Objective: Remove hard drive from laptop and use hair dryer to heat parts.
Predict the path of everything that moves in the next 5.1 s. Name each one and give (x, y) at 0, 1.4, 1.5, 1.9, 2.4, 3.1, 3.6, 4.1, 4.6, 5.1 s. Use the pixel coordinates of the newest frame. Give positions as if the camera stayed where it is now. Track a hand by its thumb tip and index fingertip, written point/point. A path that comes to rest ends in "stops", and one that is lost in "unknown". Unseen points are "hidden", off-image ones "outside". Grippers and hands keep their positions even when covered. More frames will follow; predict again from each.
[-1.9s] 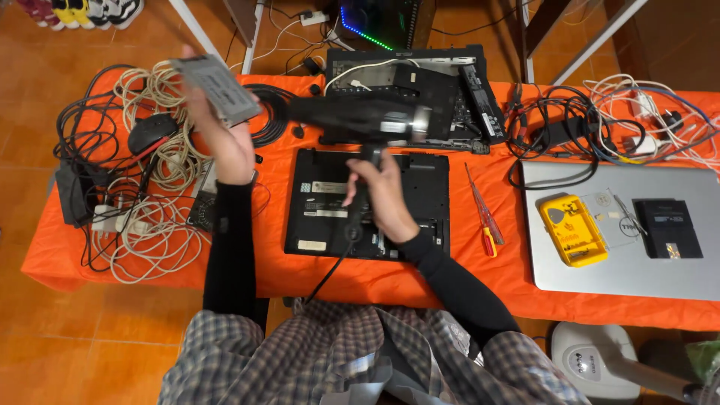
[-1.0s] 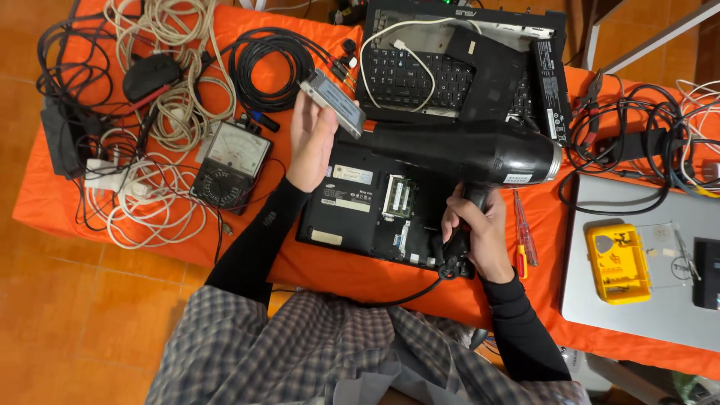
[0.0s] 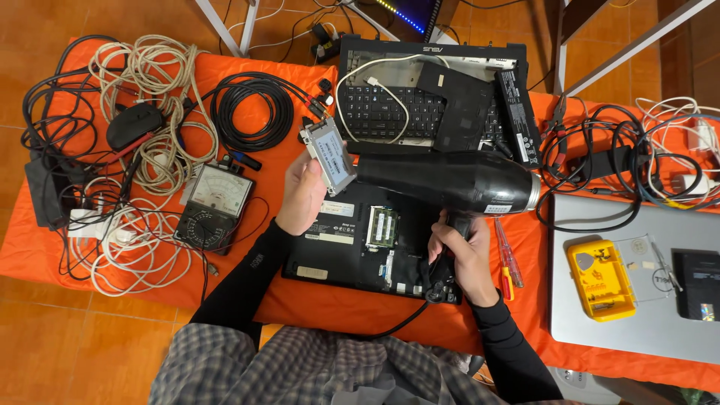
silver hard drive in metal caddy: (330, 155) (343, 158) (345, 161) (348, 162) (330, 169) (330, 155) (334, 157) (329, 144) (326, 140) (329, 146)
black hair dryer: (456, 181) (467, 189) (468, 189) (467, 189) (469, 188) (464, 187) (460, 186) stops
left hand: (314, 162)/(333, 140) (344, 189)/(335, 151) (341, 189)/(340, 157) (335, 182)/(343, 153) (328, 175)/(344, 156) (297, 152)/(332, 146) (312, 152)/(335, 146) (309, 152)/(323, 140) (305, 153)/(322, 132) (301, 147)/(339, 131)
right hand: (439, 226)/(440, 219) (448, 234)/(446, 232) (449, 234)/(447, 231) (447, 234)/(445, 228) (448, 232)/(446, 231) (445, 231)/(444, 226) (442, 231)/(443, 227) (440, 230)/(443, 221) stops

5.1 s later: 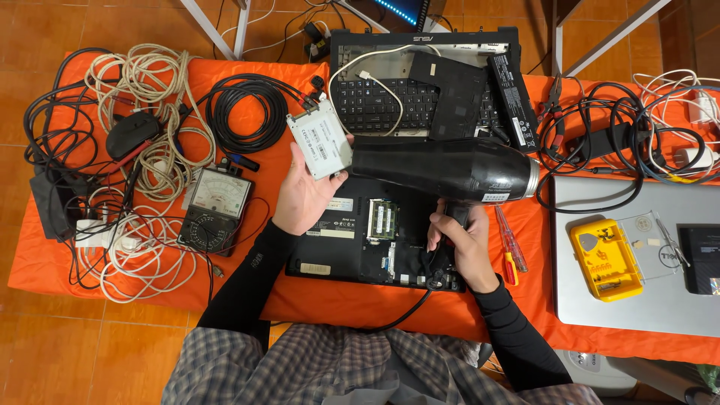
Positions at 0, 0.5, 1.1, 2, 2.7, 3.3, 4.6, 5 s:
silver hard drive in metal caddy: (321, 139) (331, 157) (328, 159) (333, 156) (324, 153) stops
left hand: (292, 142)/(329, 124) (312, 163)/(340, 149) (333, 163)/(333, 140) (309, 142)/(329, 117) (305, 146)/(309, 115) (300, 143)/(306, 116) (321, 157)/(316, 130) (297, 144)/(309, 122)

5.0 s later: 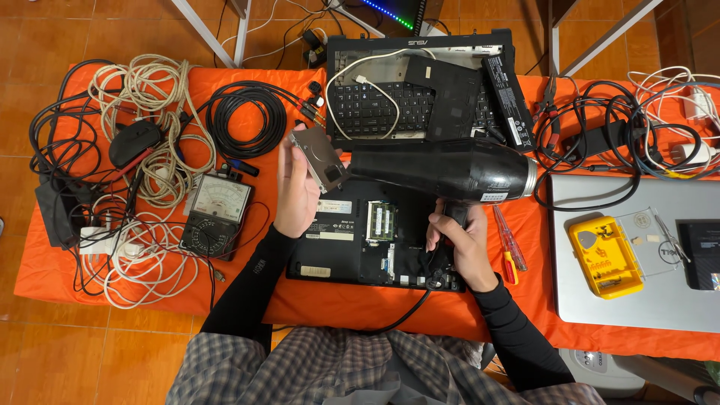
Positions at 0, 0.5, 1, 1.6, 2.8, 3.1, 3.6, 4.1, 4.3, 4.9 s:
silver hard drive in metal caddy: (319, 158) (325, 159) (321, 150) (327, 164) (329, 175) (327, 165) (329, 169) (332, 167) (333, 170) (334, 173)
left hand: (295, 149)/(306, 128) (302, 149)/(309, 118) (303, 150)/(307, 125) (330, 173)/(326, 131) (330, 182)/(333, 144) (330, 176)/(327, 133) (330, 177)/(332, 136) (334, 179)/(333, 138) (335, 183)/(337, 143) (326, 184)/(334, 139)

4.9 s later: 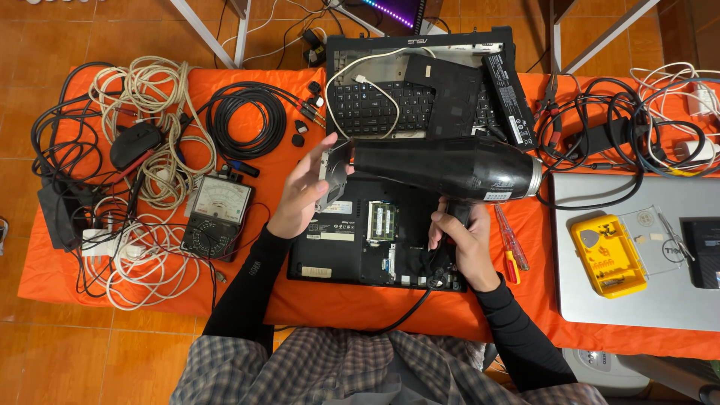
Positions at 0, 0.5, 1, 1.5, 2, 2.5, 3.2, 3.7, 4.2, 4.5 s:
silver hard drive in metal caddy: (334, 173) (308, 149) (299, 144) (297, 147) (295, 158) (302, 141) (299, 135) (303, 139) stops
left hand: (326, 184)/(334, 139) (316, 168)/(297, 123) (301, 159)/(288, 123) (278, 161)/(300, 127) (283, 151)/(304, 142) (285, 145)/(297, 123) (299, 154)/(302, 125) (308, 159)/(311, 137) (316, 163)/(313, 139) (307, 164)/(306, 128)

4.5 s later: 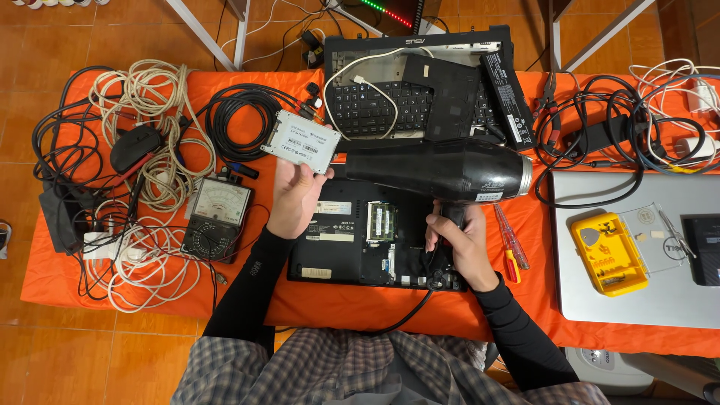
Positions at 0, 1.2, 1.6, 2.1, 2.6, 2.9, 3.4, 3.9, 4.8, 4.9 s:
silver hard drive in metal caddy: (304, 142) (301, 152) (305, 152) (328, 155) (332, 155) (334, 155) (328, 153) (322, 155) (320, 160) (314, 155)
left hand: (306, 164)/(305, 129) (313, 175)/(290, 125) (321, 179)/(299, 128) (340, 192)/(325, 136) (339, 191)/(321, 135) (337, 189)/(321, 134) (340, 187)/(315, 130) (339, 183)/(317, 132) (341, 189)/(307, 131) (339, 184)/(301, 127)

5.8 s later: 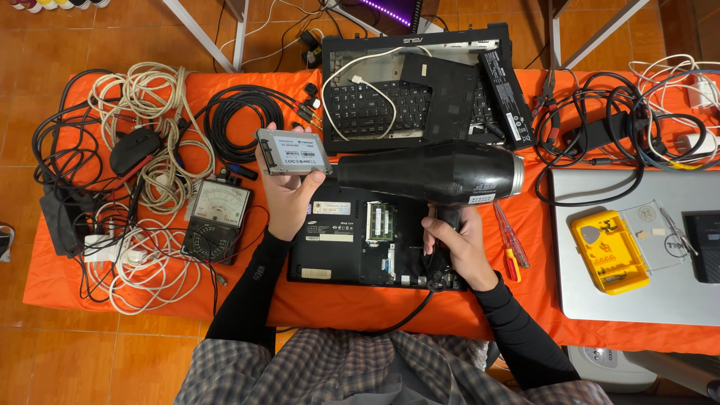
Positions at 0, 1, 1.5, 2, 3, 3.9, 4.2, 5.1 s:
silver hard drive in metal caddy: (294, 152) (308, 155) (310, 153) (321, 161) (291, 150) (291, 153) (310, 152) (329, 177)
left hand: (322, 174)/(274, 128) (294, 174)/(322, 143) (286, 157)/(312, 140) (296, 154)/(325, 147) (278, 168)/(295, 128) (322, 170)/(284, 133) (336, 173)/(290, 135) (341, 186)/(325, 143)
right hand: (428, 221)/(427, 216) (432, 219)/(431, 211) (434, 217)/(432, 207) (436, 217)/(435, 204) (427, 222)/(425, 216) stops

